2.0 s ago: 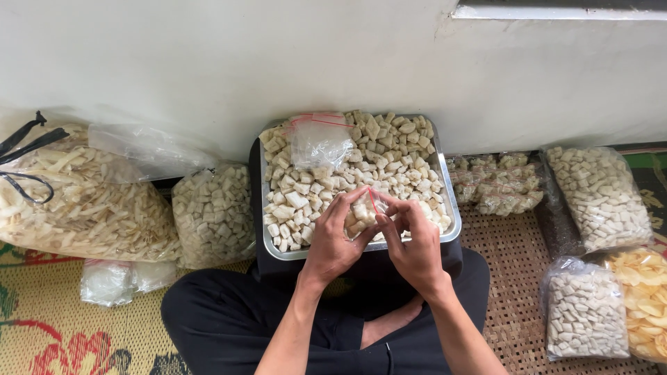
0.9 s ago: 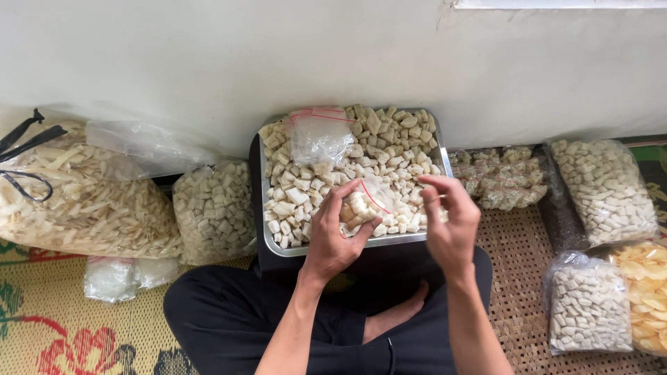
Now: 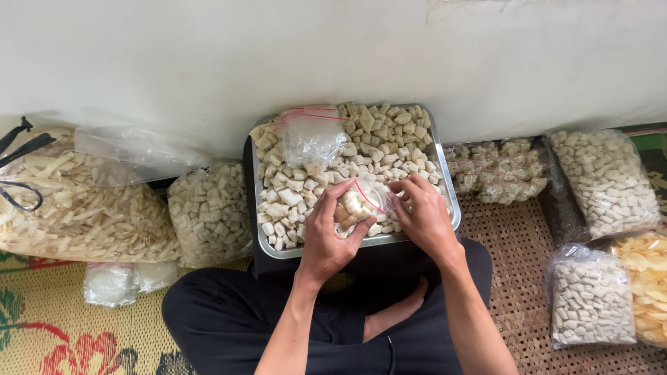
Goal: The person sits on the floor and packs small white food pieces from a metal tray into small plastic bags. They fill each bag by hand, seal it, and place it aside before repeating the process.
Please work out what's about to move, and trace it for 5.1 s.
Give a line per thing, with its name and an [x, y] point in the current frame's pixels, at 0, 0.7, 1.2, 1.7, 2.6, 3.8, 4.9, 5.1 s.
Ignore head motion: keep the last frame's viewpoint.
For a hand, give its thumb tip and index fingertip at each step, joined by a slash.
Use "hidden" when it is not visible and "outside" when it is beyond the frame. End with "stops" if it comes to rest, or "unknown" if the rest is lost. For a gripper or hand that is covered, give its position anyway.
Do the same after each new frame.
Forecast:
small filled zip bag with red seal: [360, 203] [355, 207] [354, 210] [358, 206] [356, 206] [356, 212] [368, 211] [370, 217]
left hand: [376, 219]/[353, 179] [377, 221]/[355, 183] [374, 221]/[358, 181] [379, 224]/[362, 179] [373, 217]/[354, 193] [361, 230]/[366, 202] [350, 202]/[347, 208] [350, 214]/[348, 219]
right hand: [391, 196]/[390, 190] [374, 200]/[372, 191] [365, 205]/[363, 196] [370, 201]/[372, 197] [372, 212]/[376, 191] [372, 214]/[359, 173] [353, 224]/[392, 187] [360, 229]/[393, 194]

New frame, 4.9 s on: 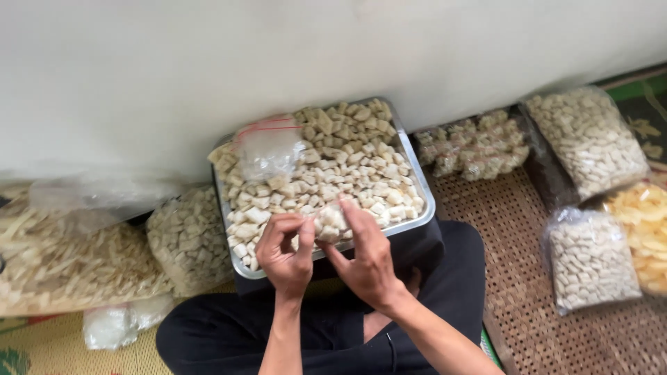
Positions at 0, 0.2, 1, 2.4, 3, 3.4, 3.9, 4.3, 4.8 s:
small filled zip bag with red seal: [329, 223] [333, 228] [464, 164] [460, 175] [450, 171] [429, 165] [434, 161] stops
left hand: [310, 217]/[308, 223] [312, 229]/[311, 234] [318, 238]/[321, 226] [318, 222]/[318, 240] [319, 222]/[319, 238] stops
right hand: [318, 237]/[345, 197] [327, 241]/[349, 202] [449, 171]/[468, 168] [451, 186]/[467, 185] [442, 179]/[459, 179] [416, 176]/[427, 169] [427, 171]/[438, 166] [424, 172]/[442, 172] [421, 171]/[435, 169]

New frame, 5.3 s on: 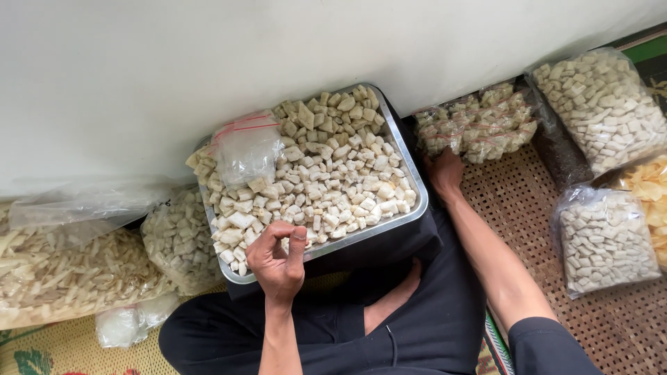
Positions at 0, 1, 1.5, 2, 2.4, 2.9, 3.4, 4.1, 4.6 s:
small clear zip bag with red seal: hidden hidden [251, 147] [273, 199] [284, 194] [288, 193] [288, 196] [295, 196] [316, 199]
left hand: [301, 226]/[303, 239] [275, 226]/[289, 238] [282, 225]/[293, 237] [304, 225]/[302, 221] [301, 219]/[304, 219] [301, 219]/[303, 221] [306, 222]/[308, 225] [305, 226]/[304, 230] [299, 220]/[299, 229]
right hand: [426, 156]/[441, 160] [293, 127]/[293, 123] [275, 123]/[280, 119] [303, 211]/[299, 208] [315, 220]/[308, 215] [316, 223]/[310, 219] [322, 214]/[316, 216] [326, 209]/[324, 210] [326, 219]/[313, 225]

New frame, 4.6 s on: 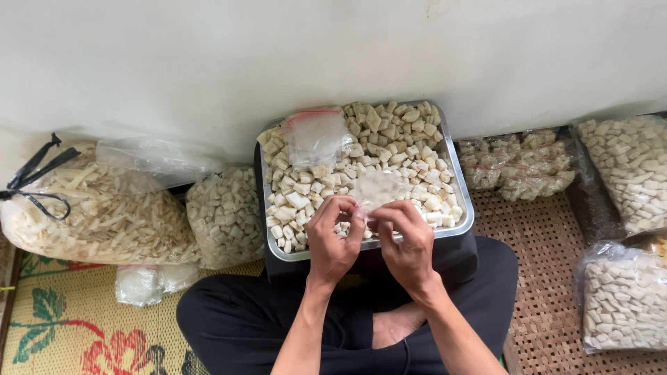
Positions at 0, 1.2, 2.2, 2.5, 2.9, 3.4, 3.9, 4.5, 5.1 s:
small clear zip bag with red seal: [377, 193] [367, 206] [370, 206] [376, 205] [371, 213] [372, 218] [372, 216] [347, 205] [351, 207]
left hand: [359, 209]/[355, 217] [343, 201]/[347, 200] [342, 204]/[334, 194] [360, 213]/[333, 182] [391, 230]/[370, 189] [386, 227]/[375, 201] [388, 230]/[372, 196] [371, 213]/[342, 184] [374, 211]/[348, 184]
right hand: [381, 213]/[369, 217] [409, 210]/[385, 207] [397, 216]/[396, 197] [400, 212]/[399, 197] [390, 214]/[382, 201] [396, 211]/[384, 207] [399, 198]/[393, 189] [398, 191]/[390, 176] [404, 217]/[398, 195]

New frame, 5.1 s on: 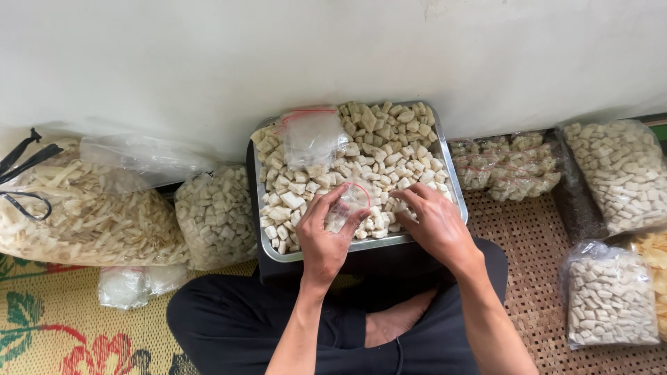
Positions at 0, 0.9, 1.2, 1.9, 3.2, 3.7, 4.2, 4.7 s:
small clear zip bag with red seal: [348, 206] [355, 212] [358, 209] [372, 198] [377, 204] [370, 210] [373, 203] [363, 192]
small white food piece: hidden [394, 186] [387, 191] [394, 194] [372, 217] hidden hidden hidden
left hand: [371, 211]/[345, 183] [378, 219]/[361, 189] [379, 218]/[359, 189] [354, 206]/[341, 185] [377, 228]/[361, 187] [381, 233]/[370, 188] [378, 225]/[364, 186] [365, 212]/[347, 183]
right hand: [399, 217]/[394, 195] [395, 193]/[390, 175] [393, 192]/[382, 182] [399, 203]/[399, 202] [389, 218]/[390, 211] [379, 222]/[380, 220] [391, 200]/[385, 208] [427, 189]/[419, 185]

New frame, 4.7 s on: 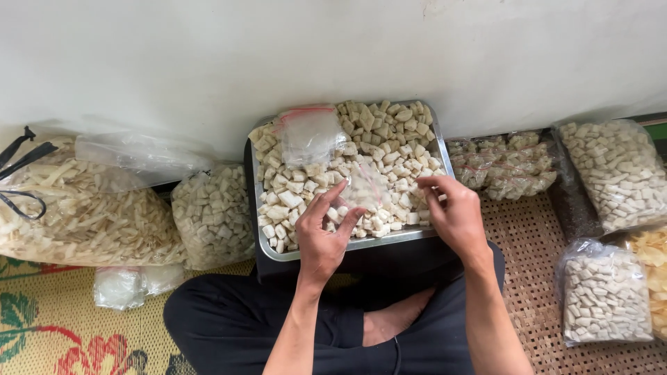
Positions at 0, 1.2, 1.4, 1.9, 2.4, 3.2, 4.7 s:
small white food piece: hidden [407, 197] [411, 191] [400, 184] [395, 185] [364, 195] [350, 206]
right hand: [425, 187]/[417, 183] [403, 210]/[399, 191] [400, 200]/[400, 183] [393, 196]/[398, 169] [396, 192]/[400, 178] [386, 195]/[385, 190] [379, 207]/[372, 211]

